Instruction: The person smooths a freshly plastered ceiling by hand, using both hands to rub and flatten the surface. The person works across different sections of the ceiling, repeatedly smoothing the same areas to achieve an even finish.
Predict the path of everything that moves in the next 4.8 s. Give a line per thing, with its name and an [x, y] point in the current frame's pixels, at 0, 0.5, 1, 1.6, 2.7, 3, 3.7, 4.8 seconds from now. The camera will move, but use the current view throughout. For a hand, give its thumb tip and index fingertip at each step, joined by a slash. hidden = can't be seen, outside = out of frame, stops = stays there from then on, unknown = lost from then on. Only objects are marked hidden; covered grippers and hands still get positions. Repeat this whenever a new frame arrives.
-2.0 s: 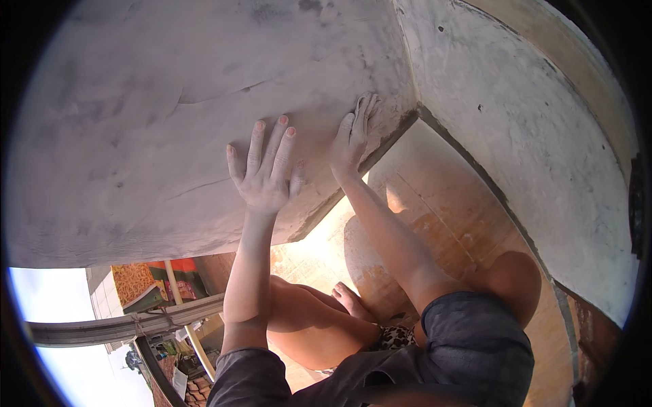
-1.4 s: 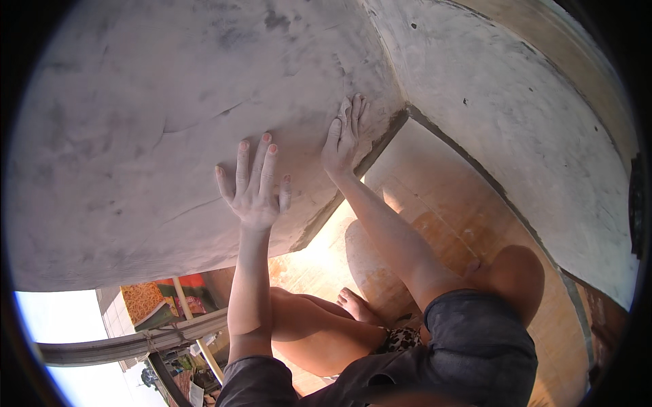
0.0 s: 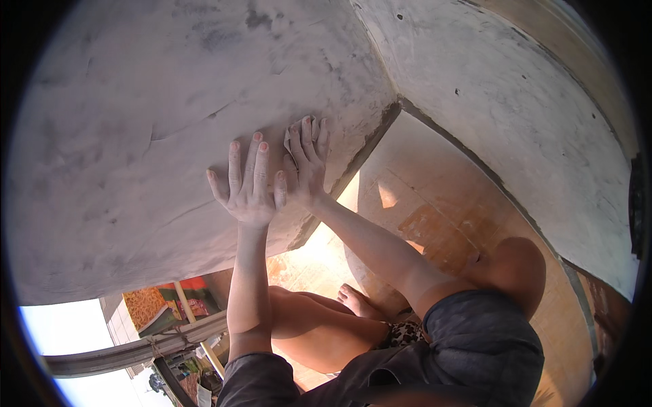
dusty sandpaper sheet: [304, 137] [305, 122] [341, 127] [362, 109] [332, 135] [287, 71] [301, 161] [250, 56]
left hand: [276, 168]/[262, 139] [277, 168]/[258, 138] [276, 167]/[257, 137] [276, 167]/[257, 137] [281, 169]/[264, 139] [277, 180]/[259, 147] [266, 184]/[228, 162] unknown
right hand: [304, 151]/[314, 124] [308, 141]/[314, 115] [332, 130]/[344, 109] [348, 116]/[358, 102] [318, 128]/[340, 108] [280, 103]/[281, 70] [280, 168]/[281, 141] [236, 110]/[238, 75]

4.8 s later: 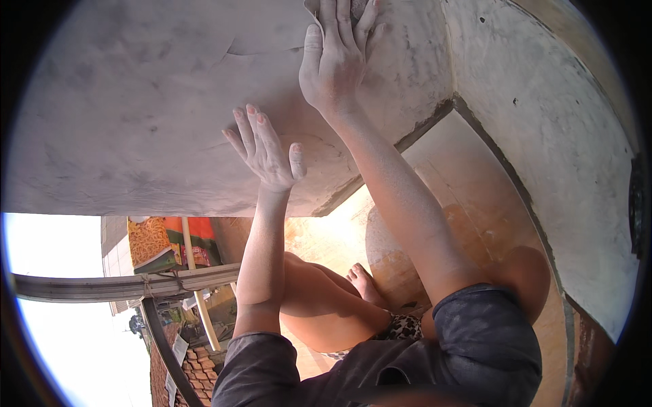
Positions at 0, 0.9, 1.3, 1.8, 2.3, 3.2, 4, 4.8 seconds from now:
dusty sandpaper sheet: [336, 12] [313, 78] [318, 121] [318, 115] [313, 113] [323, 134] [326, 79] [333, 40]
right hand: [309, 58]/[318, 27] [295, 106]/[296, 79] [296, 131]/[296, 103] [299, 129]/[301, 101] [291, 130]/[300, 99] [300, 138]/[300, 113] [304, 100]/[310, 73] [312, 82]/[321, 55]

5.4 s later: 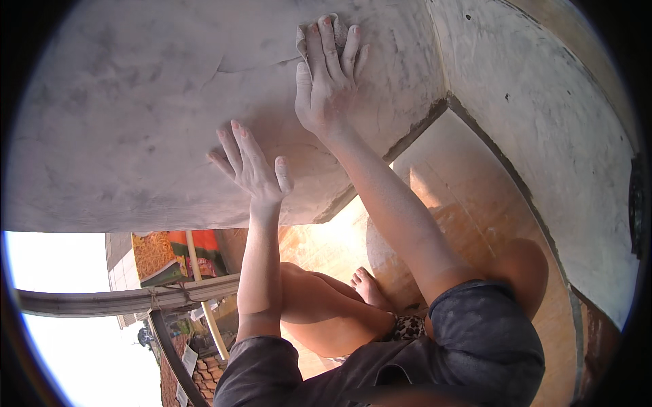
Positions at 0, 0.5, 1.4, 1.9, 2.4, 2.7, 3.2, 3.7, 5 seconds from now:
dusty sandpaper sheet: [327, 41] [339, 41] [344, 16] [362, 29] [349, 71] [366, 137] [369, 135] [378, 152] [426, 92]
left hand: [279, 156]/[238, 125] [281, 154]/[240, 124] [284, 158]/[244, 127] [285, 155]/[246, 123] [284, 153]/[247, 121] [285, 149]/[247, 118] [285, 152]/[248, 118] [286, 153]/[247, 120] [285, 153]/[254, 115]
right hand: [305, 84]/[310, 54] [312, 83]/[321, 55] [318, 67]/[327, 37] [332, 62]/[347, 35] [326, 96]/[341, 66] [350, 129]/[365, 106] [345, 134]/[357, 110] [376, 134]/[390, 125] [418, 90]/[432, 84]

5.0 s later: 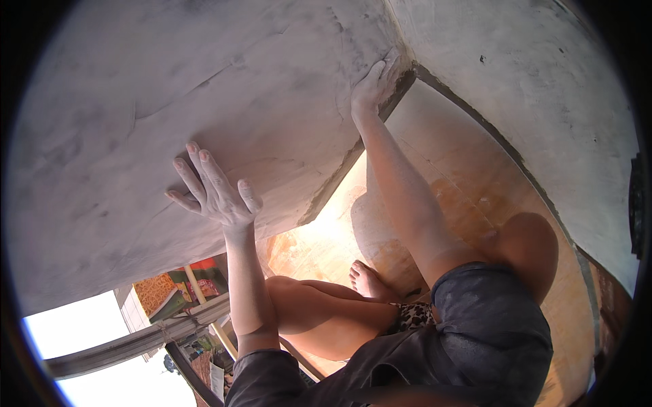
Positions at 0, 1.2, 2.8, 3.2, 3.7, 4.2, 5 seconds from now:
dusty sandpaper sheet: [388, 67] [343, 99] [259, 184] [165, 193] [129, 220] [134, 206] [278, 169]
left hand: [240, 176]/[197, 145] [282, 181]/[262, 150] [255, 217]/[218, 198] [256, 185]/[199, 177] [148, 179]/[116, 207] [180, 183]/[150, 185] [291, 167]/[276, 153]
right hand: [378, 67]/[394, 56] [328, 103]/[341, 80] [227, 218]/[202, 196] [201, 205]/[162, 221] [190, 107]/[157, 96] [196, 104]/[168, 73] [186, 109]/[163, 78]

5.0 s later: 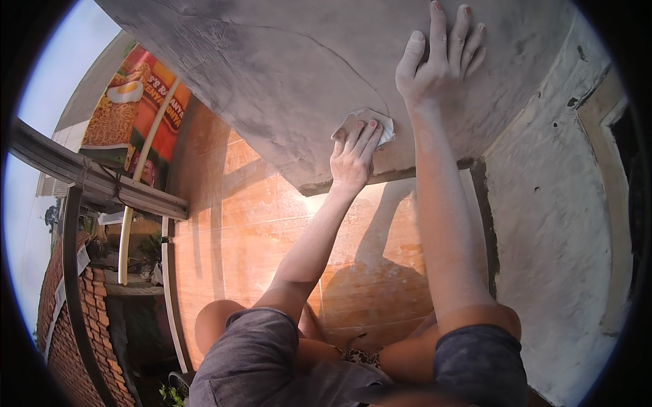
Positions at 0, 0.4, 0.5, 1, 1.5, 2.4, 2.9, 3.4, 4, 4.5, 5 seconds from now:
dusty sandpaper sheet: [363, 129] [372, 128] [374, 126] [358, 105] [359, 112] [360, 125] [322, 111] [348, 98] [287, 66] [305, 56] [308, 75]
left hand: [371, 138]/[377, 117] [370, 132]/[383, 111] [370, 135]/[384, 115] [353, 112]/[362, 89] [350, 121]/[365, 101] [360, 128]/[369, 106] [302, 116]/[327, 99] [315, 105]/[342, 88] [297, 105]/[321, 88] [307, 94]/[329, 76] [269, 89]/[301, 64]
right hand: [423, 31]/[438, 5] [423, 31]/[438, 5] [421, 32]/[438, 6] [420, 31]/[436, 4] [422, 32]/[438, 5] [422, 30]/[436, 3] [438, 32]/[455, 14] [437, 53]/[456, 34] [436, 54]/[454, 35] [437, 54]/[455, 35] [413, 61]/[445, 36]

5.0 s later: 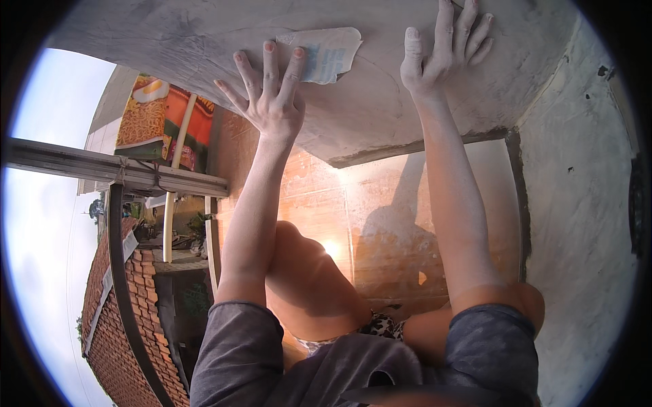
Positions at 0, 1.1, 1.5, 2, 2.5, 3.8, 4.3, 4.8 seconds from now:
dusty sandpaper sheet: [311, 56] [362, 70] [397, 100] [404, 105] [383, 92] [385, 89] [404, 97] [409, 107]
left hand: [276, 75]/[300, 48] [299, 94]/[272, 62] [303, 93]/[274, 63] [300, 96]/[272, 64] [301, 96]/[275, 65] [297, 102]/[276, 67] [294, 105]/[280, 70] [295, 106]/[282, 69]
right hand: [410, 28]/outside [332, 75]/[331, 58] [370, 92]/[364, 81] [376, 101]/[372, 92] [363, 90]/[353, 78] [371, 84]/[352, 74] [384, 86]/[368, 75] [391, 94]/[376, 81]

